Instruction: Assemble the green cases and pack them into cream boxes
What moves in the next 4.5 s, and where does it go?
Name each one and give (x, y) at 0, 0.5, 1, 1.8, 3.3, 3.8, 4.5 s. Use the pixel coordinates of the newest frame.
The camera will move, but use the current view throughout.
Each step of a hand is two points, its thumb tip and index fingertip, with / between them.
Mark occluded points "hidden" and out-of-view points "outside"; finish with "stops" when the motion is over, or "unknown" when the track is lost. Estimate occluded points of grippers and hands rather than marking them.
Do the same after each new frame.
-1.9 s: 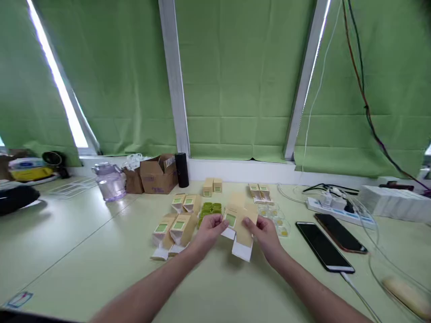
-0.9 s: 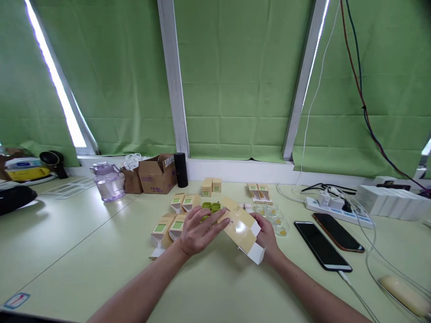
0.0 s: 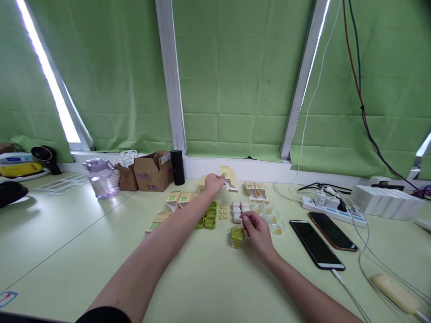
flattened cream box: (228, 178) (235, 190) (239, 190) stops
green case lid with ring: (237, 233) (237, 233) (237, 233) (237, 233) (238, 233) (231, 217) (238, 215)
clear plastic case base: (237, 243) (237, 243) (237, 243) (237, 243) (238, 243) (233, 225) (239, 220)
left hand: (224, 176)/(223, 182) (233, 186)/(228, 184) (238, 188)/(234, 185) (242, 189)/(239, 182) (237, 242)/(241, 229) (230, 220)/(231, 214) (224, 212)/(227, 210)
right hand: (242, 215)/(240, 219) (243, 213)/(241, 218) (243, 213)/(241, 218) (243, 213)/(241, 217) (253, 210)/(251, 210) (236, 222)/(236, 215) (246, 212)/(237, 220)

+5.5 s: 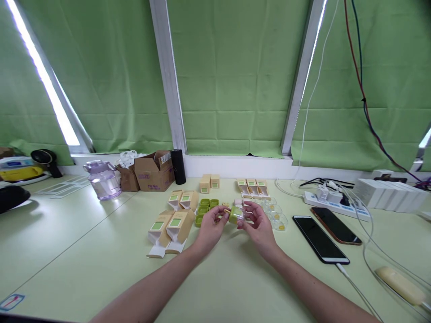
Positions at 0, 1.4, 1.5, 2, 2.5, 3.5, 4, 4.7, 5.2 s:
green case lid with ring: (234, 215) (236, 220) (235, 220) (234, 220) (223, 207) (218, 207) (217, 207) (219, 208) (223, 213)
clear plastic case base: (240, 217) (242, 220) (242, 220) (241, 220) (238, 215) (285, 237) stops
left hand: (231, 213)/(230, 212) (228, 218)/(230, 221) (229, 218)/(230, 221) (227, 217)/(229, 218) (220, 203)/(217, 207) (216, 200)/(212, 206) (216, 201)/(213, 206) (219, 203)/(215, 208) (224, 210)/(219, 215)
right hand: (237, 219)/(244, 204) (237, 230)/(237, 209) (237, 229)/(237, 209) (238, 229)/(238, 208) (241, 226)/(241, 206) (293, 233)/(292, 238) (298, 236)/(293, 242) (269, 210)/(262, 208) (240, 221)/(228, 213)

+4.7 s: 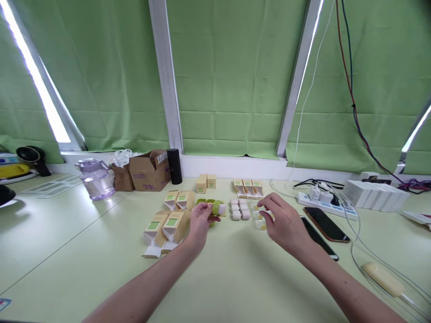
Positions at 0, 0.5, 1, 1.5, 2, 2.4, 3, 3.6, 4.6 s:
green case lid with ring: (215, 208) (220, 214) (227, 215) (234, 213) (235, 213) (233, 214) (233, 215) (230, 217) (229, 218)
white case insert: (222, 209) (225, 216) (233, 215) (242, 214) (241, 213) (239, 215) (234, 217) (234, 219) (234, 221)
left hand: (216, 203)/(211, 208) (220, 210)/(216, 215) (222, 207)/(219, 218) (217, 203)/(214, 216) (220, 205)/(215, 211) (226, 210)/(221, 211) (233, 218)/(229, 212) (232, 219)/(233, 212) (230, 221)/(233, 215)
right hand: (265, 210)/(257, 209) (236, 221)/(224, 213) (236, 220)/(231, 211) (240, 211)/(237, 213) (240, 211)/(239, 213) (236, 215)/(239, 212) (232, 222)/(236, 210) (234, 223)/(231, 214) (234, 224)/(231, 215)

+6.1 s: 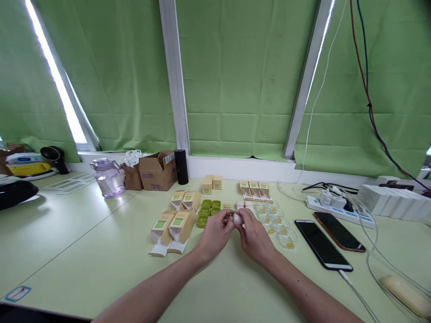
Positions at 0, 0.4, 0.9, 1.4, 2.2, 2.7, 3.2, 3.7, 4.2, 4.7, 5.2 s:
green case lid with ring: (234, 217) (235, 217) (235, 217) (235, 217) (227, 210) stops
white case insert: (238, 219) (241, 218) (241, 217) (242, 218) (250, 209) (249, 212) (251, 212) (253, 216) (252, 223) stops
left hand: (231, 219)/(238, 216) (235, 224)/(238, 212) (242, 223)/(239, 213) (242, 223)/(238, 213) (230, 212)/(225, 201) stops
right hand: (239, 223)/(235, 215) (240, 221)/(238, 214) (240, 218)/(238, 215) (240, 217)/(238, 215) (255, 207)/(249, 209) (247, 213)/(248, 206) (245, 217)/(251, 202) (259, 220)/(251, 215) (264, 230)/(256, 231) stops

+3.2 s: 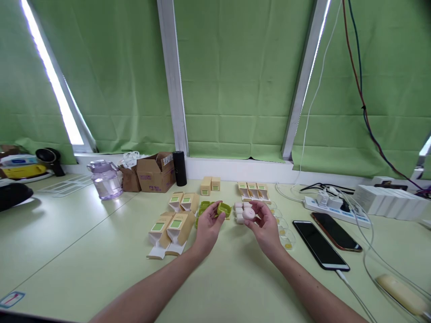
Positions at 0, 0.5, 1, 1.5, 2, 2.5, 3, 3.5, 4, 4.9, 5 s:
green case lid with ring: (224, 210) (224, 210) (225, 210) (225, 210) (225, 210) (227, 212) (234, 219) (237, 222) (238, 222) stops
white case insert: (249, 214) (251, 217) (250, 224) (250, 225) (250, 225) (251, 225) hidden hidden hidden hidden hidden
left hand: (226, 212)/(222, 201) (226, 212)/(222, 202) (227, 213)/(223, 202) (227, 213)/(223, 202) (228, 214)/(223, 203) (231, 218)/(224, 206) (240, 229)/(229, 215) (243, 234)/(229, 223) (239, 230)/(229, 218) (236, 224)/(230, 221) (236, 224)/(232, 220)
right hand: (244, 218)/(249, 203) (258, 221)/(249, 216) (262, 231)/(255, 232) (263, 231)/(255, 233) (262, 230)/(254, 231) (256, 225)/(248, 219) (237, 229)/(239, 211) (241, 230)/(240, 214) stops

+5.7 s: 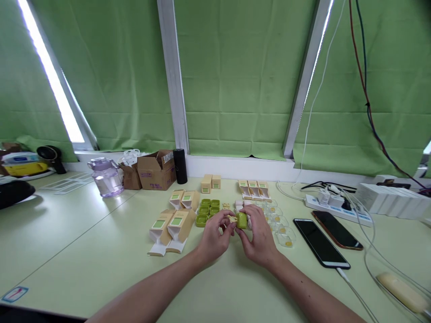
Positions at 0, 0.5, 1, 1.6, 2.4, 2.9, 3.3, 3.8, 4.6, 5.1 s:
left hand: (236, 222)/(235, 218) (234, 222)/(233, 223) (234, 223)/(232, 225) (235, 224)/(232, 225) (236, 223)/(234, 210) (235, 226)/(235, 209) (234, 225)/(236, 212) (237, 229)/(240, 215) stops
right hand: (241, 228)/(240, 213) (240, 230)/(238, 215) (240, 230)/(237, 216) (240, 231)/(237, 217) (239, 229)/(231, 214) (242, 227)/(237, 209) (244, 224)/(237, 216) (244, 222)/(238, 223) (245, 221)/(240, 227) (244, 221)/(240, 228)

